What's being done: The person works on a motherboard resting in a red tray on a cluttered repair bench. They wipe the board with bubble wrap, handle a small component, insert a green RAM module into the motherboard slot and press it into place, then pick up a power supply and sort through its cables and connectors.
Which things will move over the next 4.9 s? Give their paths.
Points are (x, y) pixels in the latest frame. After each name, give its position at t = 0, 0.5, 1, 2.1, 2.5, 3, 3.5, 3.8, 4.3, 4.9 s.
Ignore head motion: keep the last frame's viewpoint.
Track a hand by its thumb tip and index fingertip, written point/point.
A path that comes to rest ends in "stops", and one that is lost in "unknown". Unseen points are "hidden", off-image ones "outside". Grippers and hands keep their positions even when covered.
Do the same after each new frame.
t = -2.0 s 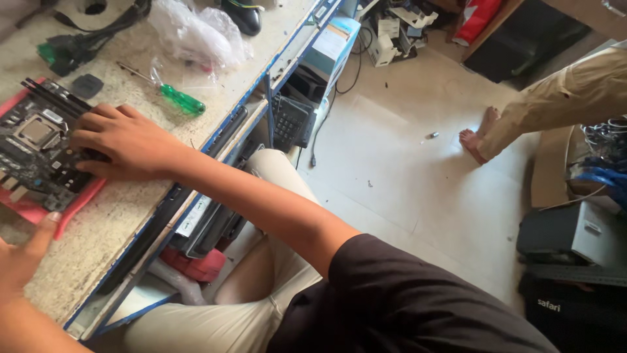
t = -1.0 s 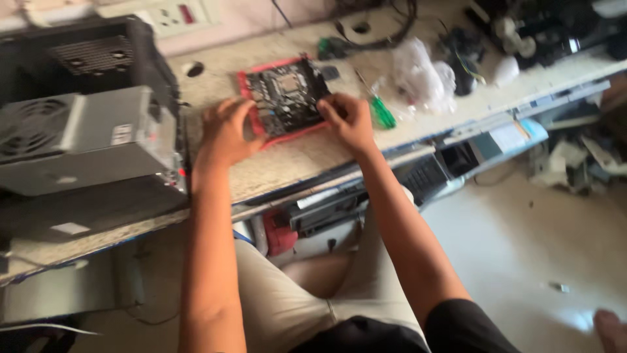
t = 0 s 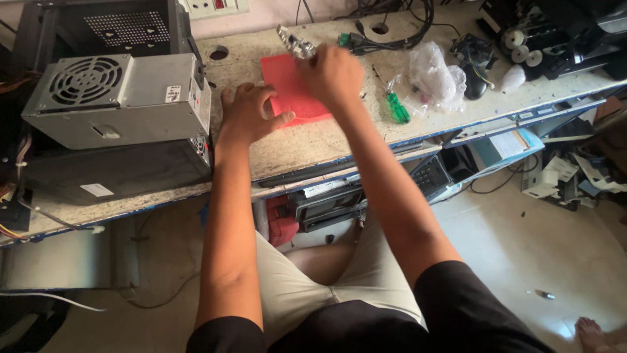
black motherboard: (299, 46) (321, 41) (303, 68) (301, 70) (300, 77) (303, 86) (308, 88) (308, 82) (312, 87) (312, 88)
red foam tray: (297, 88) (308, 87) (306, 87) (304, 93) (302, 90) (307, 95) (312, 96) (311, 90) stops
left hand: (292, 118)/(275, 96) (287, 105)/(277, 94) (287, 114)/(266, 76) (291, 114)/(280, 74) (295, 119)/(285, 89) (285, 123)/(277, 87) (283, 107)/(269, 75) (292, 121)/(265, 75) (295, 137)/(268, 77) (295, 131)/(271, 81)
right hand: (298, 58)/(318, 66) (351, 39)/(362, 45) (349, 44)/(344, 33) (306, 28)/(299, 21) (304, 39)/(298, 36) (319, 48)/(314, 42) (331, 60)/(332, 46) (335, 55)/(336, 45) (333, 58)/(335, 49) (335, 63)/(337, 53)

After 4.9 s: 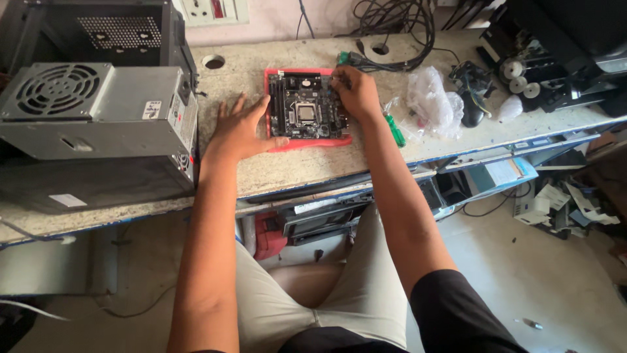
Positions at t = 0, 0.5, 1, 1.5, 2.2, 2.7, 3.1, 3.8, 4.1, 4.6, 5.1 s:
left hand: (286, 147)/(265, 95) (286, 145)/(265, 94) (284, 130)/(276, 100) (281, 128)/(277, 106) (283, 136)/(276, 115) (280, 128)/(276, 115) (282, 134)/(275, 116) (286, 143)/(279, 113) (286, 145)/(279, 113) (284, 140)/(271, 95) (280, 112)/(271, 86)
right hand: (332, 82)/(335, 72) (331, 77)/(327, 66) (347, 67)/(343, 56) (368, 94)/(343, 112) (352, 92)/(340, 107) (350, 95)/(340, 109) (348, 97)/(340, 111) (342, 100)/(338, 111) (342, 100)/(338, 111) (342, 101)/(338, 110) (327, 117)/(334, 112)

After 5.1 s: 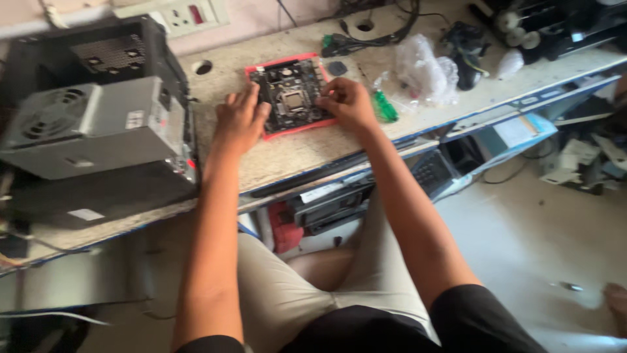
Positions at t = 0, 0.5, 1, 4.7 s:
left hand: (269, 104)/(257, 80) (269, 87)/(252, 58) (276, 93)/(260, 65) (268, 91)/(263, 77)
right hand: (316, 101)/(321, 95) (314, 104)/(322, 97) (317, 92)/(321, 92) outside

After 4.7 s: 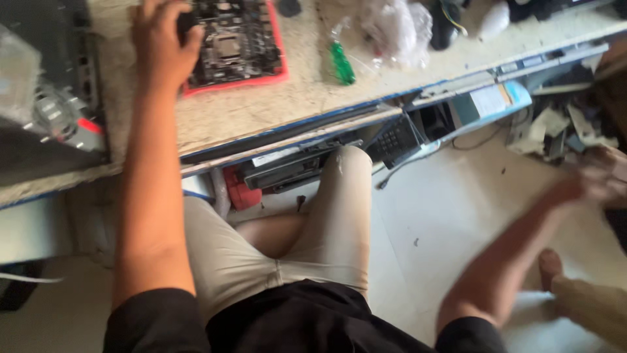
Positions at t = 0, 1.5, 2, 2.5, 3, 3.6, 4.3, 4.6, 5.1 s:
black motherboard: (230, 39) (181, 39) stops
bubble-wrapped packet: (394, 24) (250, 65) (258, 64) (242, 52) (231, 72) (233, 77) (243, 87) (242, 91) (224, 72)
small dark blade: hidden (277, 64) (267, 68) (277, 76) (199, 66) (210, 64) (221, 100) (235, 127) (240, 78)
left hand: (194, 30)/(184, 9) (208, 40)/(202, 27) (227, 51)/(236, 21) (200, 16)/(209, 12) outside/(202, 29) (198, 10)/(207, 33) (223, 26)/(213, 56) (221, 26)/(214, 55) (196, 14)/(195, 28)
right hand: (604, 152)/(620, 143) (278, 58)/(277, 66) (262, 74)/(268, 67) (264, 64)/(267, 60) (208, 73)/(207, 71) (217, 73)/(222, 73) (228, 115)/(227, 111) (241, 132)/(245, 133) (209, 106)/(230, 81)

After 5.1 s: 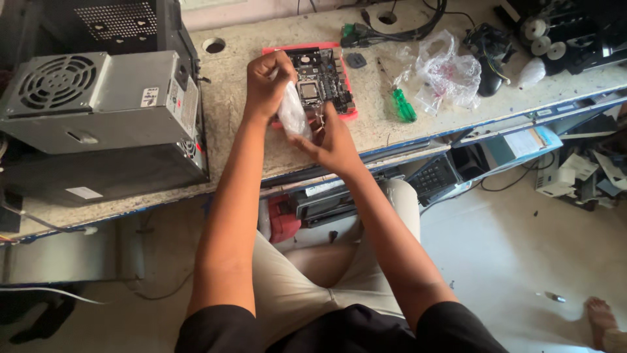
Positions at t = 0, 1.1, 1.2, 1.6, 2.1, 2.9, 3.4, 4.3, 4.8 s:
bubble-wrapped packet: (293, 113) (308, 102) (308, 103) (306, 104) (299, 98) (289, 96) (287, 104) (297, 121) (299, 123)
small dark blade: (322, 116) (340, 114) (341, 114) (339, 115) (351, 110) (306, 115) (301, 118) (312, 131) (319, 140)
left hand: (295, 66)/(289, 76) (306, 119)/(299, 62) (307, 119)/(299, 62) (306, 121)/(299, 64) (300, 101)/(276, 62) (297, 129)/(290, 112) (288, 127)/(286, 119) (295, 141)/(291, 135) (299, 138)/(293, 136)
right hand: (294, 138)/(312, 118) (318, 125)/(335, 123) (320, 125)/(334, 122) (320, 126)/(335, 124) (364, 105)/(346, 113) (311, 121)/(311, 118) (305, 124)/(309, 123) (320, 153)/(316, 146) (325, 147)/(329, 147)

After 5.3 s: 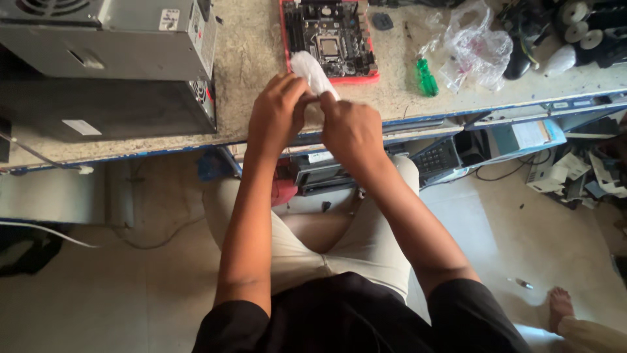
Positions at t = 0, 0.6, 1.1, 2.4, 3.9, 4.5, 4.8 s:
bubble-wrapped packet: (313, 78) (326, 100) (323, 98) (330, 98) (325, 99) (317, 95) (324, 100)
small dark blade: hidden hidden (338, 106) hidden hidden (334, 89) (347, 90)
left hand: (312, 98)/(307, 95) (319, 100)/(309, 100) (322, 109)/(322, 97) (319, 117)/(319, 104) (322, 109)/(320, 105) (307, 124)/(315, 117) (318, 121)/(318, 112)
right hand: (330, 113)/(327, 106) (361, 181)/(365, 176) (345, 114)/(347, 111) (337, 126)/(338, 127) (345, 165)/(347, 169) (337, 99)/(340, 100) (348, 98)/(349, 93)

